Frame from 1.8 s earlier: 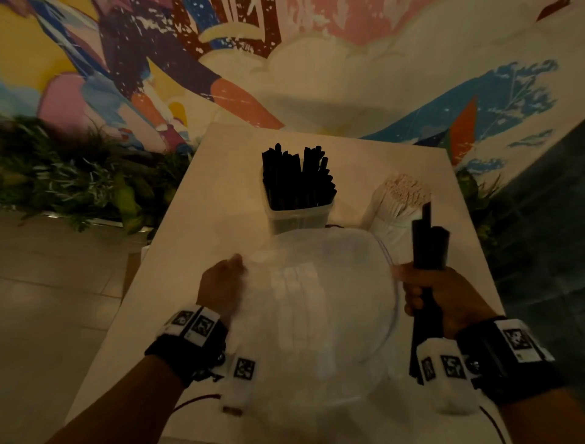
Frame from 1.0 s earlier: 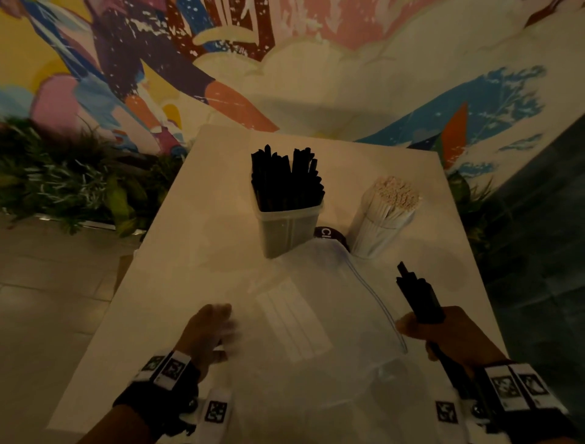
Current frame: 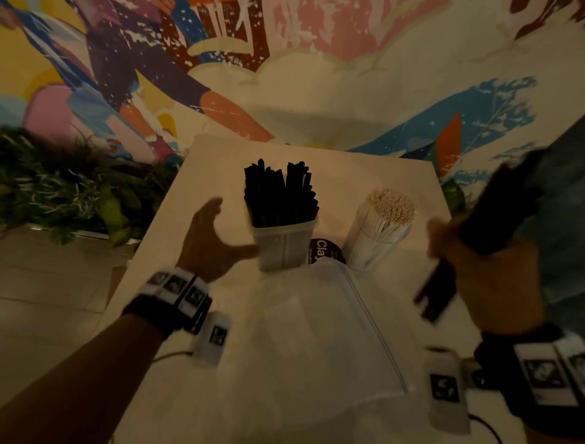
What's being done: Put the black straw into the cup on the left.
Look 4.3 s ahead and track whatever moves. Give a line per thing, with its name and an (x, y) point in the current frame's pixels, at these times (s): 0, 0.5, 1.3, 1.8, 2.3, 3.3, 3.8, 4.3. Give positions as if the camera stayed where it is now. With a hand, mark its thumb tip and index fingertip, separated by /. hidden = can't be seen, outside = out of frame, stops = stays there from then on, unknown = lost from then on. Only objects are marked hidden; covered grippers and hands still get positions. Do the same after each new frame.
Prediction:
bundle of black straws: (480, 238) (351, 77) (327, 109) (315, 121) (308, 136) (301, 171) (310, 156) hidden
single black straw: hidden hidden hidden hidden hidden (245, 101) (261, 103) (291, 113)
left hand: (261, 249)/(219, 200) (286, 226)/(269, 177) (282, 223)/(268, 163) (279, 223)/(267, 163) (280, 223)/(262, 160) (271, 129)/(268, 127) (282, 140)/(284, 138) (304, 156)/(302, 156)
right hand: (429, 226)/(439, 240) (301, 75)/(311, 81) (287, 107)/(296, 113) (280, 122)/(289, 135) (263, 144)/(282, 162) (272, 164)/(297, 147) (302, 138)/(301, 144) (307, 137)/(329, 122)

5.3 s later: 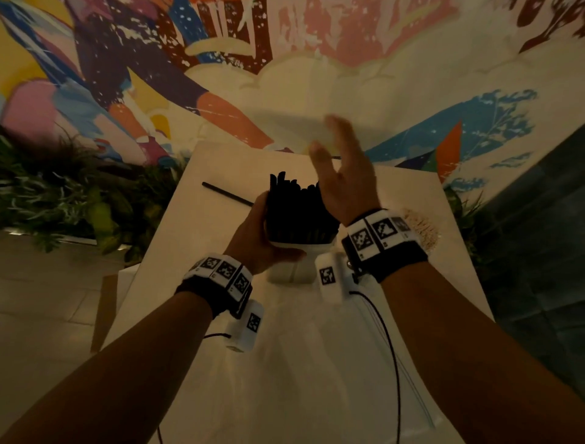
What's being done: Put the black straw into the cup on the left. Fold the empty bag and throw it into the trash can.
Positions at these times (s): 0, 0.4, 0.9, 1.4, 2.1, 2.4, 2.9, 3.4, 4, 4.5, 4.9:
clear zip bag: (320, 366) (320, 366) (320, 366) (320, 366) (320, 366) (320, 366) (320, 366) (320, 366) (320, 366) (318, 376) (358, 388)
single black straw: (230, 195) (230, 195) (230, 195) (219, 218) (315, 152) (343, 183) hidden hidden hidden hidden hidden
left hand: (303, 252)/(279, 188) (308, 249)/(282, 188) (234, 234)/(239, 210) (218, 252)/(224, 242) (299, 170)/(302, 151) (304, 200)/(304, 202) (311, 235)/(275, 169) (326, 231)/(317, 193) (243, 266)/(219, 248) (261, 326)/(238, 320) (286, 300)/(283, 302)
right hand: (313, 144)/(329, 119) (265, 194)/(279, 172) (310, 185)/(324, 172) (332, 201)/(344, 185) (354, 192)/(359, 183) (331, 134)/(341, 110) (286, 173)/(292, 162) (281, 190)/(296, 171) (359, 253)/(355, 250) (360, 339)/(368, 339) (401, 321)/(391, 313)

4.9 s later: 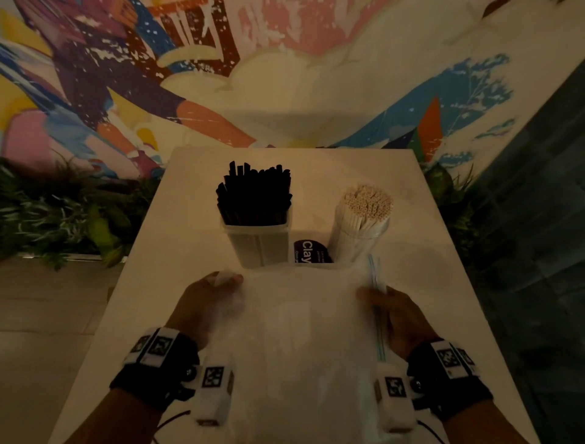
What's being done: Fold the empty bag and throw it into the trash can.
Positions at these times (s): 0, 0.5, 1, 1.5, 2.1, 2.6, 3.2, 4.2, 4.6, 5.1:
clear zip bag: (297, 348) (322, 357) (310, 352) (287, 360) (260, 341) (321, 313) (361, 314) (380, 333) (356, 329) (340, 337)
left hand: (245, 280)/(242, 283) (245, 258)/(254, 274) (322, 297)/(316, 237) (222, 298)/(215, 286) (203, 241)/(194, 242) (262, 273)/(262, 281) (283, 301)/(281, 283) (337, 299)/(328, 289) (334, 293)/(340, 281) (302, 304)/(313, 284)
right hand: (356, 290)/(351, 284) (391, 306)/(397, 304) (329, 280)/(328, 275) (384, 256)/(377, 267) (388, 259)/(388, 264) (402, 271)/(382, 278) (416, 285)/(405, 269) (447, 284)/(416, 262) (357, 309)/(381, 248) (362, 315)/(353, 292)

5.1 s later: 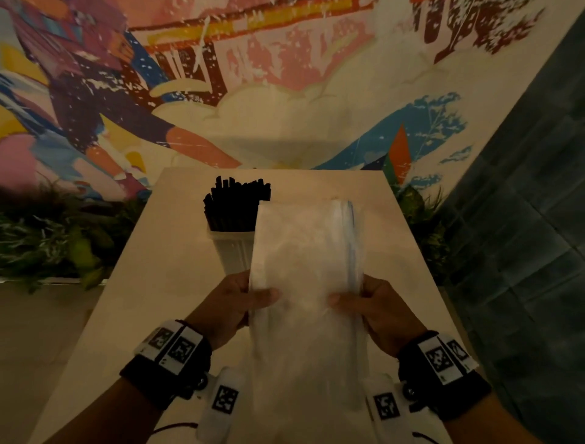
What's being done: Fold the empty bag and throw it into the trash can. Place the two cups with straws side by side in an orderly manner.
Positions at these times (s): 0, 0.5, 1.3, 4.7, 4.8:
clear zip bag: (306, 307) (308, 326) (299, 326) hidden hidden
left hand: (278, 291)/(289, 277) (263, 264)/(283, 274) (285, 311)/(286, 292) unknown
right hand: (330, 300)/(323, 284) (340, 295)/(343, 293) (327, 336)/(314, 310) unknown

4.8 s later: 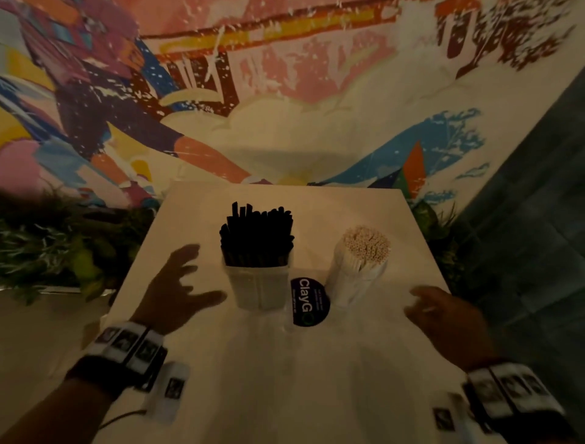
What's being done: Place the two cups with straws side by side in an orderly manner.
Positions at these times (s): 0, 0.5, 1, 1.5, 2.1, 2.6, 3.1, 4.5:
square cup of black straws: (258, 259) (257, 258) (255, 241) (261, 193) (269, 171) (271, 166) stops
round cup of white straws: (357, 265) (358, 261) (349, 245) (328, 201) (323, 182) (321, 176) stops

